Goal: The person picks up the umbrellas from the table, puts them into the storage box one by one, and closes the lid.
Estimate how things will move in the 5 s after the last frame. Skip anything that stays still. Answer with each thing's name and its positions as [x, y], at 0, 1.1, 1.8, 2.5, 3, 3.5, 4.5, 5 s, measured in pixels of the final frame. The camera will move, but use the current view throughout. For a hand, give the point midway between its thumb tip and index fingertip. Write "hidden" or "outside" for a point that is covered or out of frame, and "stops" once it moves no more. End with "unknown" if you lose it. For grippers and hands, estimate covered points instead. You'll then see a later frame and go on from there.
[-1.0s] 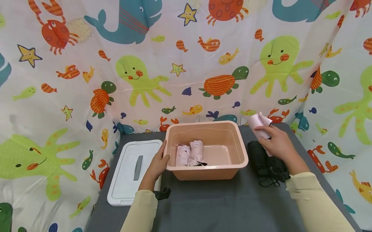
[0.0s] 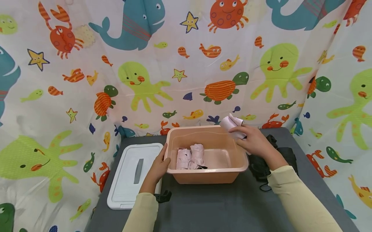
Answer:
pink folded umbrella: [235, 130] [214, 137] [211, 143] [209, 147] [208, 150] [207, 157] [220, 158] [220, 158]
right hand: [235, 135] [215, 142] [212, 147] [211, 150] [209, 152] [206, 152] [212, 144] [218, 143]

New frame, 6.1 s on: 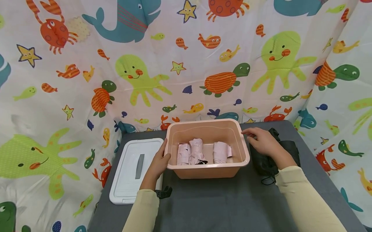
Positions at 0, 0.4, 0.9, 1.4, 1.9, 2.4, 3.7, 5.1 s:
slim black folded umbrella: [259, 159] [259, 159] [259, 159] [259, 159] [257, 153] [258, 153] [260, 149] [249, 136]
right hand: [245, 135] [249, 139] [250, 146] [251, 150] [250, 152] [252, 152] [257, 143] [249, 128]

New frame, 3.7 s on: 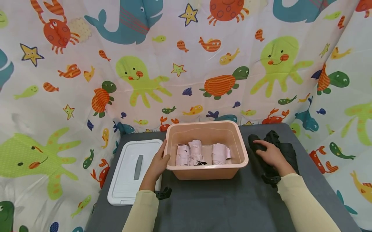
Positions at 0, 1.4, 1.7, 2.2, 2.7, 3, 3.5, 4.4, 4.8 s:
slim black folded umbrella: [259, 150] [250, 136] [244, 135] [232, 135] [223, 138] [220, 140] [216, 143] [214, 148] [207, 153]
right hand: [256, 145] [248, 130] [242, 130] [230, 131] [219, 134] [215, 137] [211, 140] [210, 145] [206, 145]

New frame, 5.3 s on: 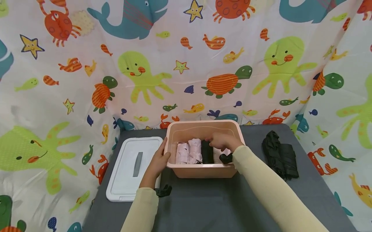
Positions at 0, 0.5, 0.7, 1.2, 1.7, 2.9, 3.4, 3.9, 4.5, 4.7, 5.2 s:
right hand: [209, 143] [211, 141] [213, 140] [222, 139] [234, 136] [259, 145] [266, 148] [267, 152] [267, 153] [267, 152] [265, 147]

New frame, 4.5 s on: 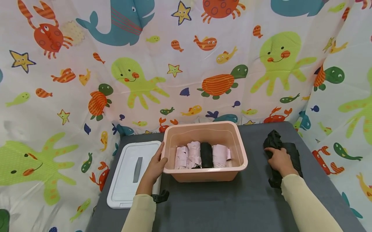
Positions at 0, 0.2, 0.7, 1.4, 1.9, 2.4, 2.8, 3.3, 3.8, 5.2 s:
loosely folded black umbrella: [275, 153] [274, 152] [272, 149] [265, 143] [258, 140] [246, 137] [234, 134] [224, 136] [222, 142] [217, 151]
right hand: [268, 153] [268, 153] [265, 148] [259, 141] [254, 137] [243, 134] [231, 134] [221, 137] [217, 143] [230, 143]

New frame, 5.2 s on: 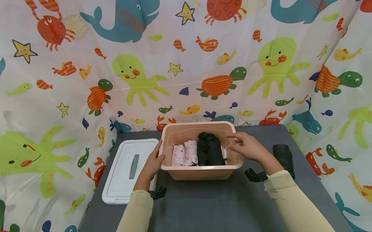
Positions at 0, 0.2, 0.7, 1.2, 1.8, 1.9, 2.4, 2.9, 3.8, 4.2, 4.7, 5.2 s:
compact black folded umbrella: [284, 160] [284, 160] [284, 160] [284, 160] [284, 160] [284, 160] [286, 157] [286, 159] [276, 159] [268, 155] [258, 148] [245, 139]
right hand: [228, 141] [234, 140] [250, 141] [261, 144] [273, 150] [274, 151] [274, 154] [275, 155] [267, 153] [261, 148] [251, 140] [242, 133]

